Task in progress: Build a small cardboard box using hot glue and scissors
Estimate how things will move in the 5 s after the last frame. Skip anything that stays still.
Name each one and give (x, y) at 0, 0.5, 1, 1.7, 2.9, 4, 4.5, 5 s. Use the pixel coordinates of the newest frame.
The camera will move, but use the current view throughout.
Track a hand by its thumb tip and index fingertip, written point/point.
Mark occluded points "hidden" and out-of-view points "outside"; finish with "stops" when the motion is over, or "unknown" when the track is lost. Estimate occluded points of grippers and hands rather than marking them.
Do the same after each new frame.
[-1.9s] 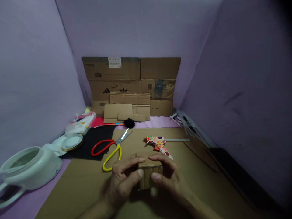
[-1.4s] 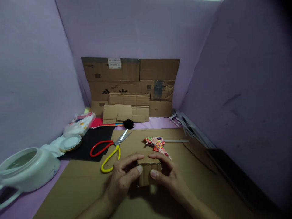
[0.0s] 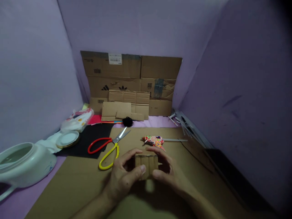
small cardboard box: (147, 165) (133, 155) (132, 152) (129, 150) (129, 151) (132, 149) (132, 148) (128, 146)
floral hot glue gun: (156, 142) (154, 143) (166, 140) (158, 150) (156, 152) (161, 147) (161, 147) (169, 144)
left hand: (144, 166)/(143, 154) (129, 155)/(129, 144) (130, 153)/(129, 142) (131, 153)/(129, 142) (133, 153)/(132, 143) (131, 153)/(128, 141) (130, 152)/(127, 142) (126, 149)/(123, 139)
right hand: (156, 168)/(149, 149) (153, 149)/(159, 151) (160, 150)/(160, 146) (155, 162)/(151, 155) (154, 164)/(148, 154) (158, 156)/(154, 152) (159, 158)/(155, 157) (164, 154)/(159, 146)

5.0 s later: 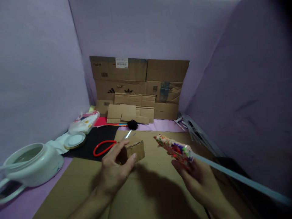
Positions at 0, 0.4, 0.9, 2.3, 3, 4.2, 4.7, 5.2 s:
small cardboard box: (133, 151) (137, 156) (136, 157) (137, 157) (138, 161) (138, 157) (138, 159) (138, 161)
floral hot glue gun: (177, 151) (168, 161) (163, 164) (171, 152) (172, 155) (165, 148) stops
left hand: (132, 154)/(129, 143) (136, 159)/(134, 145) (137, 160)/(135, 147) (135, 159)/(131, 146) (136, 165)/(134, 152) (138, 160)/(131, 147) (138, 160)/(131, 147) (137, 163)/(133, 149)
right hand: (172, 161)/(166, 153) (166, 173)/(158, 164) (161, 174)/(154, 167) (169, 164)/(167, 165) (176, 165)/(171, 168) unknown

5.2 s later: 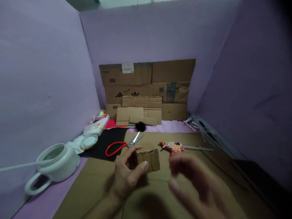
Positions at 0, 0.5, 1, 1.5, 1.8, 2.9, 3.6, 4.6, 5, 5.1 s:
small cardboard box: (147, 161) (156, 170) (165, 177) (166, 176) (166, 173) stops
left hand: (147, 162)/(142, 149) (154, 174)/(149, 156) (164, 182)/(161, 163) (164, 178)/(163, 164) (166, 175)/(164, 160) (164, 170)/(161, 159) (165, 172)/(162, 161) stops
right hand: (175, 172)/(173, 154) (167, 179)/(161, 151) (167, 182)/(164, 162) (168, 176)/(167, 164) (168, 173)/(167, 161) (168, 171)/(167, 160) stops

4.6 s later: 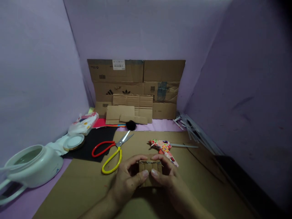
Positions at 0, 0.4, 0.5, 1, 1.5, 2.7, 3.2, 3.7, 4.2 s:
small cardboard box: (151, 173) (150, 172) (150, 172) (150, 172) (150, 173) (149, 175) (149, 173) (148, 173) (135, 158)
left hand: (149, 173)/(148, 161) (150, 172)/(148, 160) (150, 172)/(148, 160) (151, 172)/(149, 160) (150, 173)/(148, 161) (148, 178)/(147, 161) (149, 175)/(148, 162) (148, 173)/(147, 161) (133, 160)/(131, 150)
right hand: (151, 172)/(152, 160) (151, 171)/(153, 160) (151, 171)/(153, 160) (151, 171)/(153, 159) (151, 172)/(154, 162) (152, 172)/(152, 163) (152, 168)/(151, 161) (150, 166)/(150, 161) (163, 153)/(169, 157)

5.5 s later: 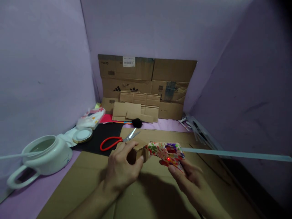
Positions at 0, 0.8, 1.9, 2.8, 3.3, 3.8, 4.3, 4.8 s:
floral hot glue gun: (167, 153) (167, 155) (167, 157) (165, 158) (169, 151) (168, 153) (172, 149) (177, 141)
right hand: (167, 163)/(160, 157) (167, 165)/(159, 158) (167, 170)/(162, 160) (166, 169)/(158, 156) (169, 160)/(162, 158) (169, 162)/(161, 163) (174, 157)/(169, 166) (178, 147)/(178, 157)

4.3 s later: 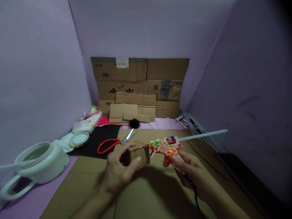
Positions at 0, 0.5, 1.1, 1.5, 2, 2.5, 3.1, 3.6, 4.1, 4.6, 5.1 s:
small cardboard box: (138, 155) (139, 155) (145, 163) (151, 179) (160, 165) (159, 165) (161, 158) (156, 161) (160, 154) (153, 162) (149, 164)
floral hot glue gun: (167, 148) (173, 140) (166, 148) stops
left hand: (138, 158)/(135, 146) (138, 159)/(135, 147) (144, 169)/(142, 153) (144, 193)/(144, 164) (149, 168)/(142, 143) (152, 176)/(143, 144) (150, 166)/(139, 149) (156, 173)/(141, 154) (135, 153)/(129, 145) (154, 170)/(139, 145) (153, 171)/(136, 143)
right hand: (170, 156)/(166, 165) (174, 146)/(175, 156) (167, 153)/(169, 159) (179, 209)/(152, 153) (168, 180)/(148, 155) (165, 180)/(148, 159) (158, 165)/(166, 146) (152, 170)/(163, 150) (167, 147)/(154, 155) (161, 153)/(144, 168) (155, 182)/(158, 151)

